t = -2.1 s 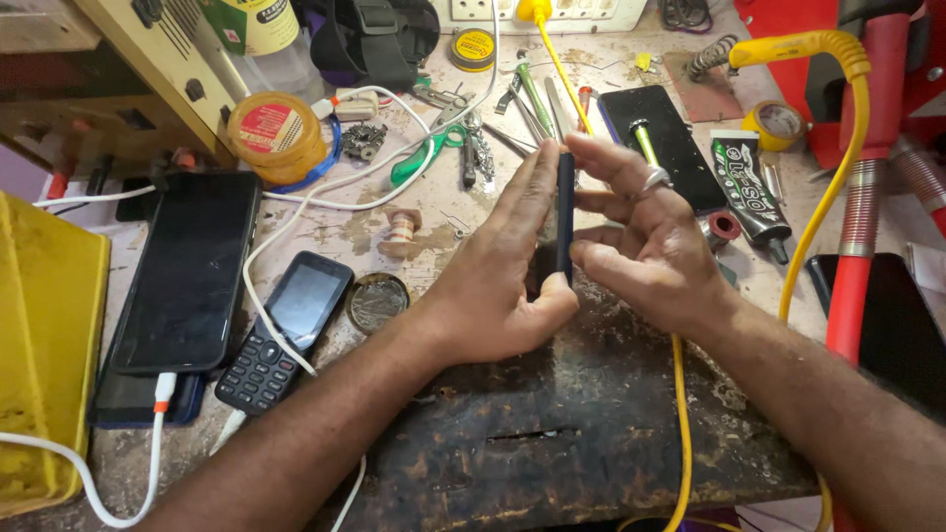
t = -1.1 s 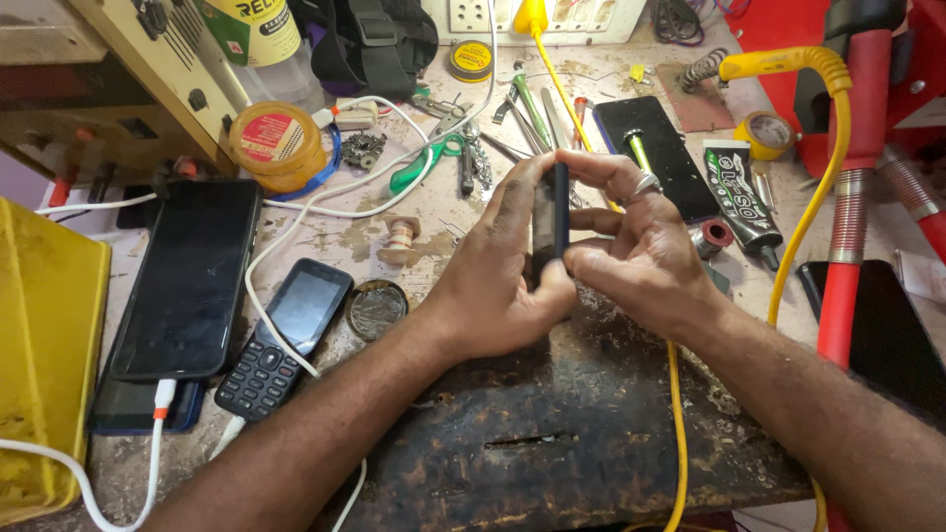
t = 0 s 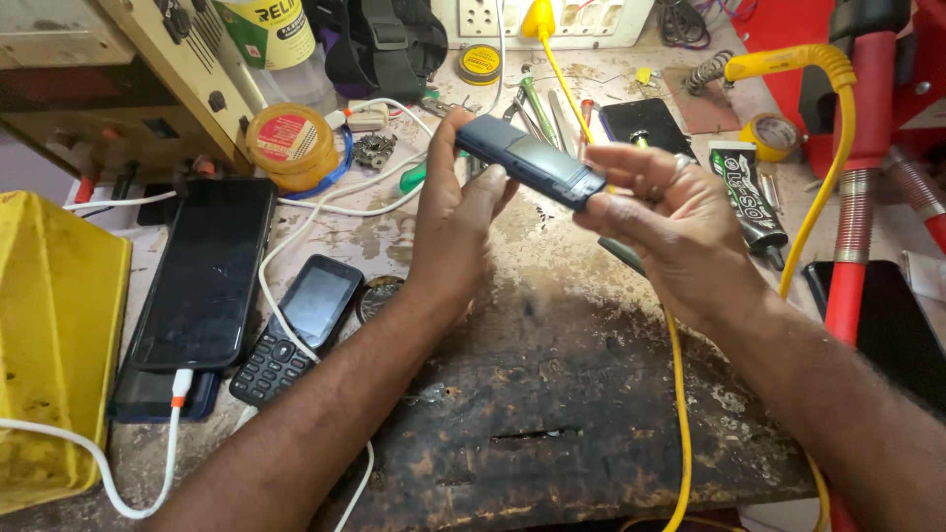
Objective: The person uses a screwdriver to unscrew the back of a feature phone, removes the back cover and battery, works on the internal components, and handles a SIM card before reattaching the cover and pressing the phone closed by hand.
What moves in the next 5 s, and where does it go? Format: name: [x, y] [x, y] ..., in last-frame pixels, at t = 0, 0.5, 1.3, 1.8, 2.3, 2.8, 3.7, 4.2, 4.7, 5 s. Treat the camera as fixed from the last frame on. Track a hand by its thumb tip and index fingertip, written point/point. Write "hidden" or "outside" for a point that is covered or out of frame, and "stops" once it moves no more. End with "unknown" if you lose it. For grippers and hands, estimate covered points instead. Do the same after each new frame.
blue feature phone: [529, 161] [528, 156] [594, 247] [521, 184] [520, 172] [571, 202] [568, 203] [583, 218] [583, 221] [564, 201]
flat phone battery: [547, 161] [545, 164] [611, 189] [648, 203] [637, 224] hidden hidden hidden hidden hidden
red and white SIM card: hidden hidden hidden hidden [527, 179] [576, 224] [573, 224] [573, 227] stops
left hand: [496, 174]/[470, 110] [542, 199]/[469, 99] [571, 287]/[628, 212] [535, 211]/[484, 93] [510, 181]/[469, 106] [563, 239]/[538, 113] [556, 241]/[546, 115] [574, 262]/[587, 137] [579, 265]/[597, 143] [555, 243]/[553, 110]
right hand: [595, 204]/[589, 155] [593, 216]/[586, 153] [602, 224]/[558, 196] [639, 206]/[640, 178] [589, 241]/[599, 198] [585, 214]/[583, 183] [587, 228]/[569, 194] [586, 242]/[565, 213] [583, 236]/[568, 216] [587, 227]/[562, 186]

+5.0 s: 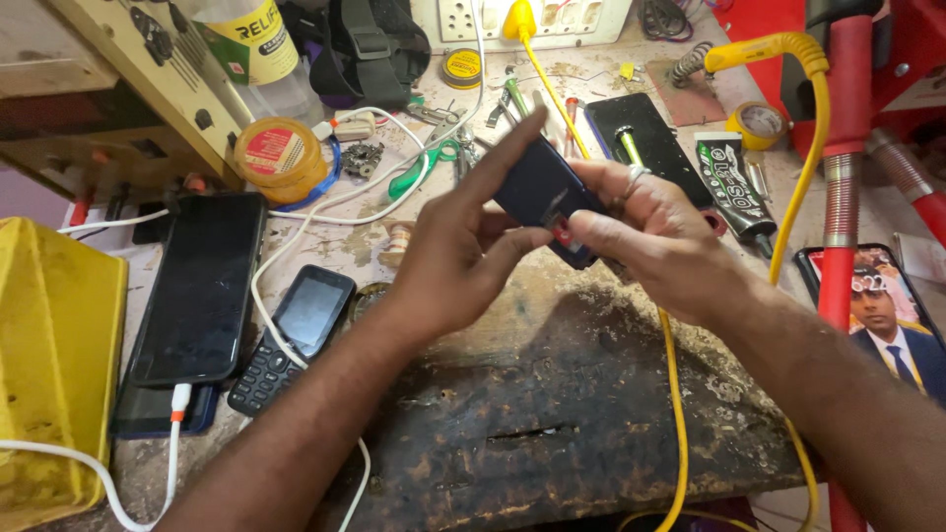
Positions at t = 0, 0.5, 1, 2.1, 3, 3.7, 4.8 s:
blue feature phone: [551, 199] [545, 196] [539, 196] [526, 220] [489, 208] [493, 212] [532, 275]
red and white SIM card: [562, 231] [560, 226] [557, 227] [562, 224] [592, 203] [593, 197] [571, 242]
left hand: [544, 241]/[533, 110] [533, 231]/[513, 100] [517, 219]/[497, 104] [515, 227]/[500, 138] [467, 201]/[453, 139] [476, 203]/[459, 140] [551, 236]/[556, 255]
right hand: [575, 224]/[550, 185] [565, 230]/[550, 197] [566, 235]/[569, 162] [567, 232]/[574, 224] [585, 229]/[613, 180] [596, 220]/[609, 208] [575, 268]/[595, 244]

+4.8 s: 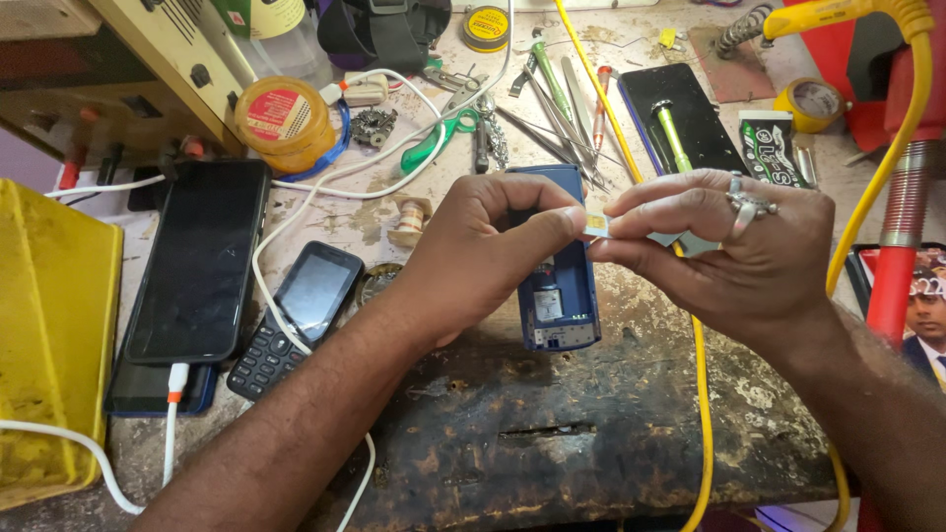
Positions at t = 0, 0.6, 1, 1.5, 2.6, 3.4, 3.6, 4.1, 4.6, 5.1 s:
blue feature phone: [553, 259] [557, 260] [554, 258] [551, 259] [551, 261] [541, 232] [541, 229] [526, 206] [548, 198] [559, 205]
red and white SIM card: [597, 225] [602, 228] [603, 227] [603, 230] [602, 235] [598, 206] [597, 204] [639, 178] hidden hidden
left hand: [577, 218]/[579, 237] [584, 222]/[588, 236] [580, 223]/[584, 235] [573, 231]/[572, 242] [576, 241]/[571, 246] [584, 224]/[578, 205] [578, 217]/[579, 194] [526, 182]/[546, 127] [520, 170]/[510, 77] [519, 153]/[523, 100]
right hand: [600, 253]/[624, 228] [598, 257]/[612, 216] [598, 263]/[626, 234] [602, 266]/[671, 195] [593, 266]/[673, 193] [618, 215]/[606, 188] [616, 216]/[604, 190] [656, 182]/[647, 171] [646, 200]/[642, 194] [638, 189]/[643, 178]

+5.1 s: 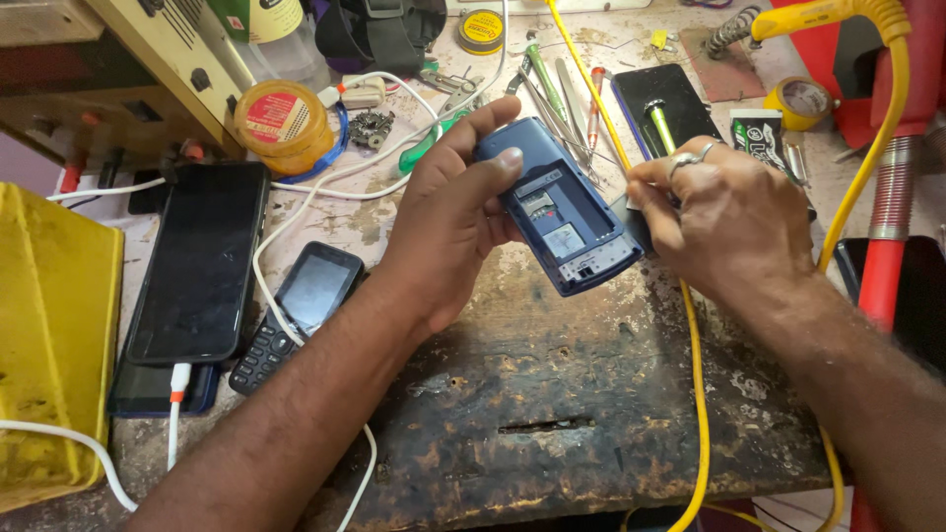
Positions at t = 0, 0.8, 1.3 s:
blue feature phone: [556, 205] [537, 166] [537, 175]
left hand: [515, 155]/[519, 103] [558, 179]/[465, 80] [560, 192]/[471, 91]
right hand: [633, 189]/[638, 179] [595, 250]/[586, 192] [612, 238]/[617, 180]

